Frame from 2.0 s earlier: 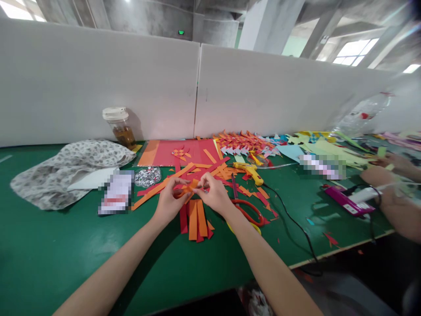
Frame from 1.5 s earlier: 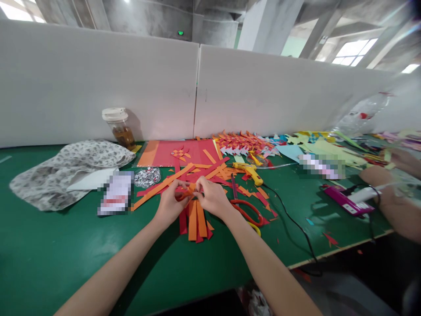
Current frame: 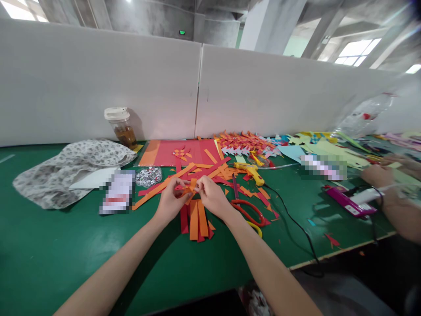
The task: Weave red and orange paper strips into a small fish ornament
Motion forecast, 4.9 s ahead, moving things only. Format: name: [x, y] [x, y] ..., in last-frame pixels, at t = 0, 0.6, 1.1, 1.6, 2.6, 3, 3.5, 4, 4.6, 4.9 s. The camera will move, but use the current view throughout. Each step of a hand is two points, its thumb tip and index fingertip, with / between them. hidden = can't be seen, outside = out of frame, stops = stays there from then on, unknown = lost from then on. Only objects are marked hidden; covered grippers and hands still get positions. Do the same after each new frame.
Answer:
folded orange paper strip: [191, 185] [192, 185] [190, 182] [183, 179] [175, 179] [177, 178] [179, 187] [190, 189] [191, 197] [194, 192]
folded red paper strip: [184, 219] [184, 219] [184, 219] [184, 219] [186, 213] [197, 181] [212, 179] [197, 189] [205, 203] [186, 206]
left hand: [191, 192]/[184, 188] [191, 192]/[183, 189] [188, 188]/[184, 185] [184, 184]/[178, 182] [176, 177]/[170, 173] [174, 176]/[175, 177] [174, 175]/[176, 178] [185, 180]/[185, 183] [196, 192]/[192, 189] [192, 188]/[187, 186]
right hand: [201, 189]/[200, 190] [202, 188]/[201, 189] [202, 181]/[200, 179] [207, 180]/[202, 173] [181, 207]/[182, 198] [204, 173]/[202, 173] [215, 167]/[210, 163] [192, 192]/[193, 188] [198, 178]/[197, 175] [200, 177]/[198, 178]

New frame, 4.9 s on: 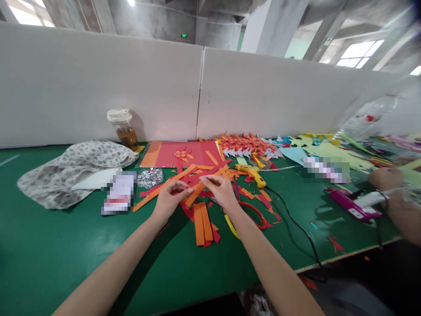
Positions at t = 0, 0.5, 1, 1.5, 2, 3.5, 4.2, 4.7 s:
folded orange paper strip: [195, 194] [194, 183] [196, 192] [201, 196] [207, 192] [215, 172] [200, 167] [191, 177]
folded red paper strip: [187, 208] [179, 178] [186, 180] [191, 189] [188, 187] [188, 192] stops
left hand: [193, 190]/[188, 188] [172, 174]/[171, 174] [178, 178]/[178, 176] [184, 182]/[180, 181] [178, 179]/[173, 180] [183, 181]/[184, 181] [186, 186]/[184, 182] [190, 195]/[187, 186]
right hand: [201, 179]/[199, 179] [208, 173]/[203, 172] [205, 176]/[203, 174] [202, 179]/[206, 176] [203, 179]/[207, 176] [217, 170]/[217, 168] [208, 178]/[204, 171] [198, 185]/[192, 180]

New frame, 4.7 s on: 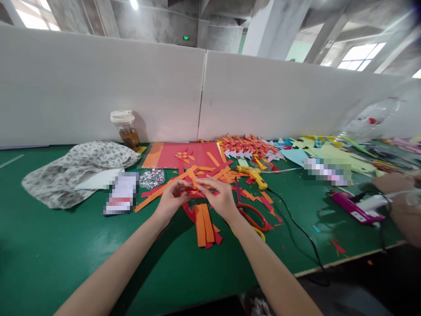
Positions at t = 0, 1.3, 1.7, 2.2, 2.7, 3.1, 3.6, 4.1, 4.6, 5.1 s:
folded orange paper strip: [193, 178] [198, 193] [200, 202] [197, 201] [206, 179] [196, 184] [195, 191] [183, 176] [196, 198] [200, 202]
folded red paper strip: [191, 193] [190, 183] [196, 187] [190, 183] [204, 168] [191, 179] [216, 176] [206, 179] stops
left hand: [192, 196]/[189, 187] [194, 187]/[192, 182] [199, 196]/[199, 196] [194, 188]/[189, 193] [188, 185]/[185, 176] [198, 193]/[194, 188] [199, 196]/[193, 193] [187, 183]/[181, 177] [194, 188]/[193, 186] [192, 184]/[192, 186]
right hand: [200, 187]/[194, 181] [200, 187]/[196, 184] [196, 191]/[195, 182] [197, 189]/[200, 188] [208, 176]/[210, 177] [199, 185]/[200, 184] [209, 176]/[210, 175] [205, 179]/[207, 178] [198, 190]/[202, 179] [196, 192]/[201, 178]

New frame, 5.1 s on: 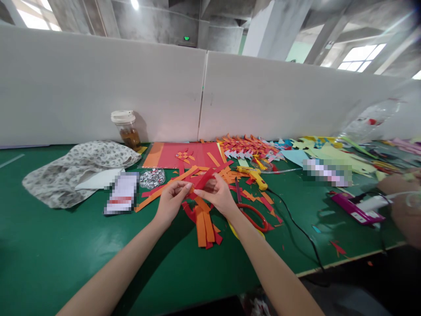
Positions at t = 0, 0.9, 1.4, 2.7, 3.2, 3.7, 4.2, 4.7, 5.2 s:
folded orange paper strip: [201, 202] [201, 200] [203, 200] [205, 199] stops
left hand: [192, 184]/[192, 186] [185, 182]/[186, 178] [198, 193]/[196, 181] [197, 192]/[196, 184] [197, 191]/[197, 185] [196, 190]/[197, 187] [198, 192]/[195, 188] [199, 193]/[193, 188] [197, 190]/[195, 189]

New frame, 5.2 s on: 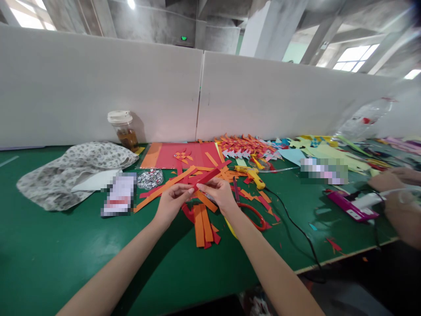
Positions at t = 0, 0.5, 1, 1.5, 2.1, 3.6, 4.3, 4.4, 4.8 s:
folded orange paper strip: [206, 200] [190, 185] [187, 184] [188, 185] [183, 175] [187, 176] [184, 175] [184, 173] [191, 180]
folded red paper strip: [207, 177] [179, 164] [176, 167] [179, 169] [164, 172] [179, 169] [179, 163] [176, 163] [179, 168]
folded red paper strip: [187, 212] [187, 212] [187, 212] [185, 208] [192, 180] [196, 188] [196, 178] [204, 179] [216, 173]
left hand: [195, 190]/[193, 189] [176, 179]/[172, 179] [173, 179]/[168, 178] [176, 180]/[174, 175] [172, 180]/[164, 171] [190, 188]/[180, 171] [190, 188]/[177, 167] [185, 184]/[174, 167] [179, 182]/[174, 173]
right hand: [198, 186]/[199, 185] [188, 216]/[198, 205] [190, 223]/[190, 204] [182, 216]/[188, 205] [205, 177]/[202, 175] [206, 176]/[209, 178] [196, 187]/[201, 175] [203, 180]/[212, 171] [210, 175]/[222, 170]

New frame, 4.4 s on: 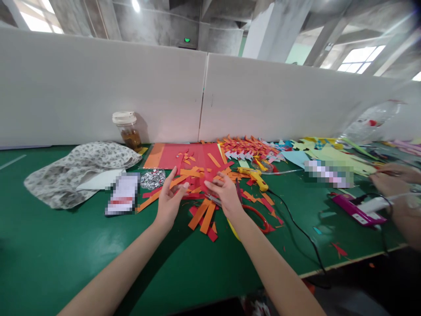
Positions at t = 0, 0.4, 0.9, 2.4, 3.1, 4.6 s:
folded orange paper strip: [187, 174] [194, 181] [189, 181] [190, 180] [194, 178] [191, 174]
folded red paper strip: [208, 180] [219, 174] hidden [208, 179] [204, 189] [202, 196]
left hand: [188, 185]/[177, 168] [182, 183]/[177, 173] [175, 178]/[173, 174] [181, 181]/[178, 173] [182, 182]/[177, 174] [179, 179]/[176, 173]
right hand: [206, 181]/[215, 172] [213, 177]/[225, 171] unknown

